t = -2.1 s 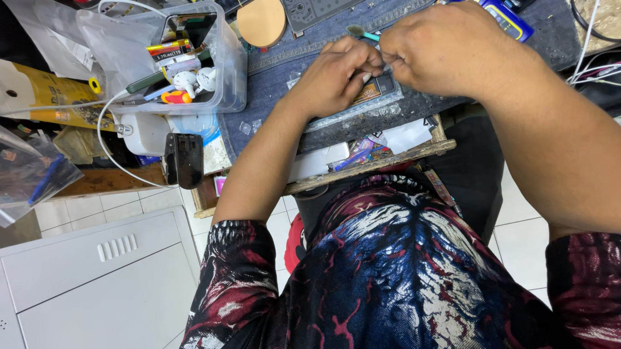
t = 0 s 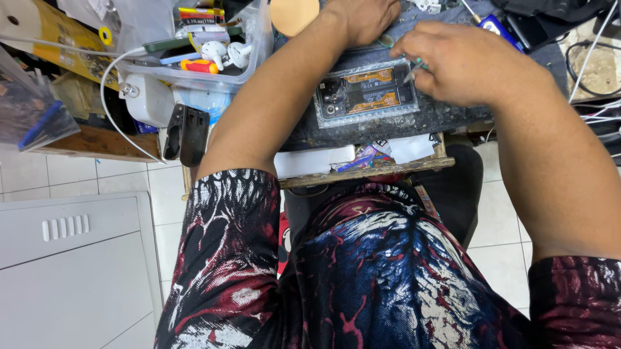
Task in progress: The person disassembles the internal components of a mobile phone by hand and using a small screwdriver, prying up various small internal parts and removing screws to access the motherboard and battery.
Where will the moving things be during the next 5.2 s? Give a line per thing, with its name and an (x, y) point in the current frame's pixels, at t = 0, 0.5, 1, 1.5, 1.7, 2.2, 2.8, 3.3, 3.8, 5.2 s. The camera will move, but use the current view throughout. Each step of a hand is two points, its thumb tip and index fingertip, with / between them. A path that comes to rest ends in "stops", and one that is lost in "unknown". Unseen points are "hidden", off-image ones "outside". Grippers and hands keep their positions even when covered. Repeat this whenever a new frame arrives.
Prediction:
small silver screwdriver: (415, 70) (412, 67) (411, 69) (420, 51) (419, 52) (419, 51) (422, 55) (399, 68) (396, 69) (414, 54)
left hand: (395, 12)/(390, 11) outside (351, 21)/(359, 36) (360, 43)/(374, 45) (365, 47)/(380, 48) (366, 42)/(381, 43) (387, 67)/(386, 58) (385, 74)/(394, 71) (379, 76)/(391, 72) unknown
right hand: (414, 79)/(397, 54) (410, 70)/(405, 59) (415, 71)/(405, 57) (440, 57)/(448, 59) (435, 56)/(446, 61) (432, 55)/(444, 61) (433, 58)/(436, 50) (409, 63)/(414, 58) (405, 63)/(400, 59) (412, 63)/(397, 30)

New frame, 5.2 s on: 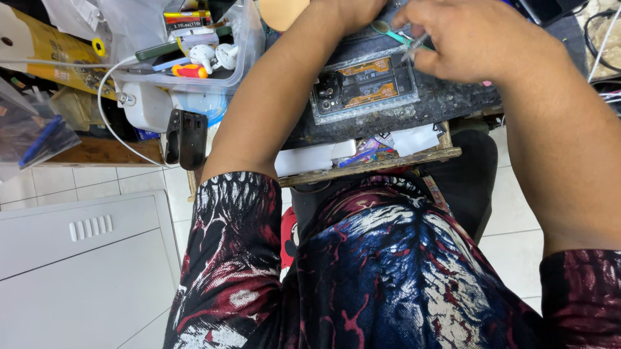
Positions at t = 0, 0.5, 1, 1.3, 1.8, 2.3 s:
small silver screwdriver: (415, 46) (417, 46) (448, 33) (462, 37) (443, 52) (433, 52)
right hand: (414, 55)/(397, 22) (409, 55)/(397, 24) (453, 38)/(459, 27) (480, 40)/(480, 35) (450, 53)/(456, 48) (445, 54)/(442, 46)

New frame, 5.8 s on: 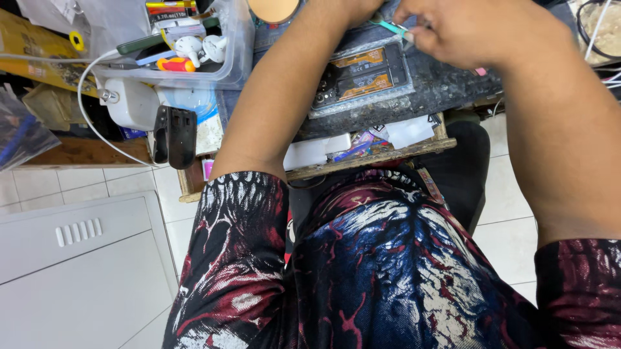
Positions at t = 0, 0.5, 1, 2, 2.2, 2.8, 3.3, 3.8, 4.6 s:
small silver screwdriver: (411, 38) (413, 32) (502, 0) (434, 86) (425, 83) (424, 84) (419, 82) (410, 51) (404, 57)
right hand: (409, 32)/(395, 11) (415, 30)/(400, 11) (520, 8)/(517, 4) (440, 83)/(446, 81) (433, 81)/(440, 79) (433, 84)/(438, 80) (428, 89)/(431, 87) (420, 47)/(418, 42) (412, 47)/(402, 44)

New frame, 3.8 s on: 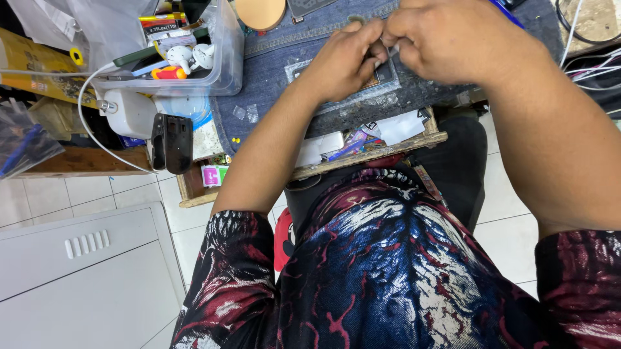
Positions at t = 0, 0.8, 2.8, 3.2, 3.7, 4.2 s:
small silver screwdriver: (394, 49) (390, 55) (399, 53) (398, 64) (411, 108) (418, 111)
right hand: (403, 45)/(401, 40) (397, 45)/(387, 43) (402, 59)/(394, 39) (400, 69)/(395, 53) (413, 109)/(429, 103) (424, 116)/(437, 108)

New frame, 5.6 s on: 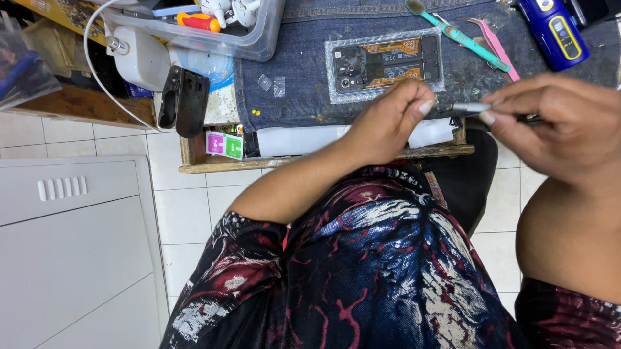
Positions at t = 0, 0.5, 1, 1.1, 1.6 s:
small silver screwdriver: (480, 108) (458, 52) (451, 58) (448, 59) (447, 51)
left hand: (429, 103)/(428, 100) (416, 68)/(434, 66) (411, 78)/(434, 67) (408, 73)/(439, 53) (344, 8)/outside
right hand: (480, 113)/(501, 106) (459, 51)/(465, 39) (455, 54)/(460, 46) (451, 54)/(456, 44) (449, 47)/(449, 23)

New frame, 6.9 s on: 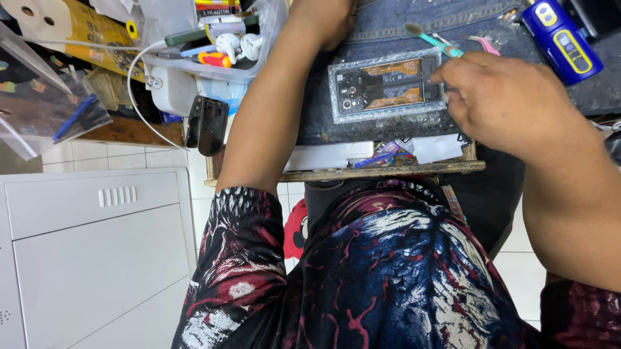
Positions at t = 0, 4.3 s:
right hand: (451, 94)/(441, 76) (470, 92)/(478, 91)

